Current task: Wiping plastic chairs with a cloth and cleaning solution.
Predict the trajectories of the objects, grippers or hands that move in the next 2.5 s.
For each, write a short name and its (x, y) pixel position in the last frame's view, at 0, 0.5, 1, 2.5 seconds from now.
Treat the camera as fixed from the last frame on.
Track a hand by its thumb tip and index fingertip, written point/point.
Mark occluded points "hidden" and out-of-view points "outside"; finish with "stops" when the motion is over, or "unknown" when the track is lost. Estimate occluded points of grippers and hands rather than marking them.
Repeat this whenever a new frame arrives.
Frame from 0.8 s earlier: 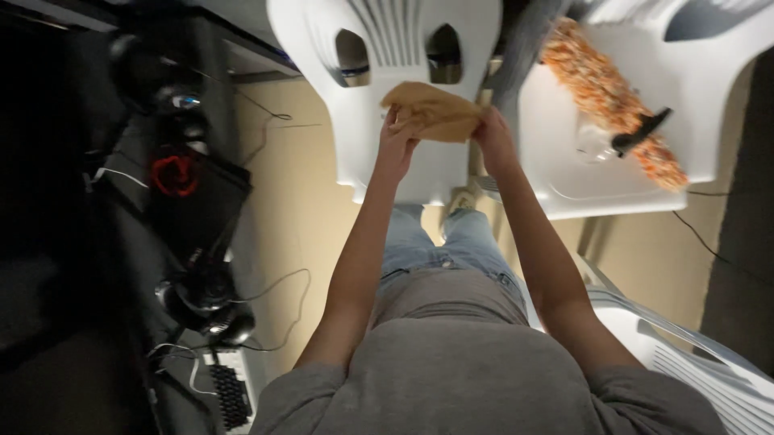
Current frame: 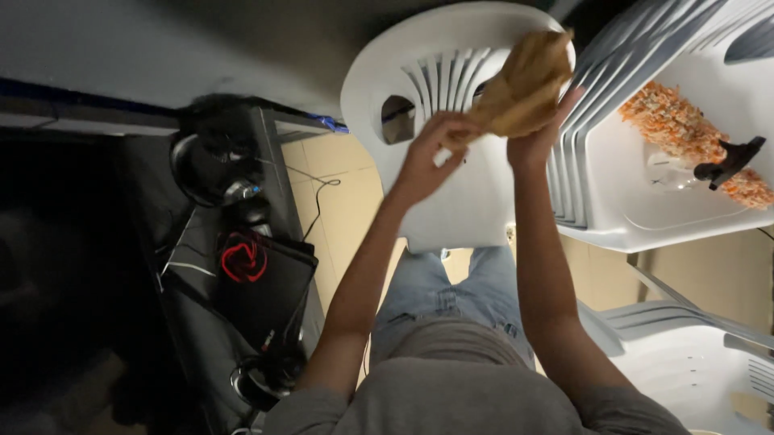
tan cleaning cloth: (524, 87) (489, 40) (459, 104) (519, 219)
left hand: (465, 151)/(471, 131) (412, 97)/(395, 59) (425, 136)/(417, 109) (548, 194)/(505, 154)
right hand: (580, 95)/(543, 58) (445, 64)/(449, 32) (460, 119)/(454, 102) (654, 191)/(743, 131)

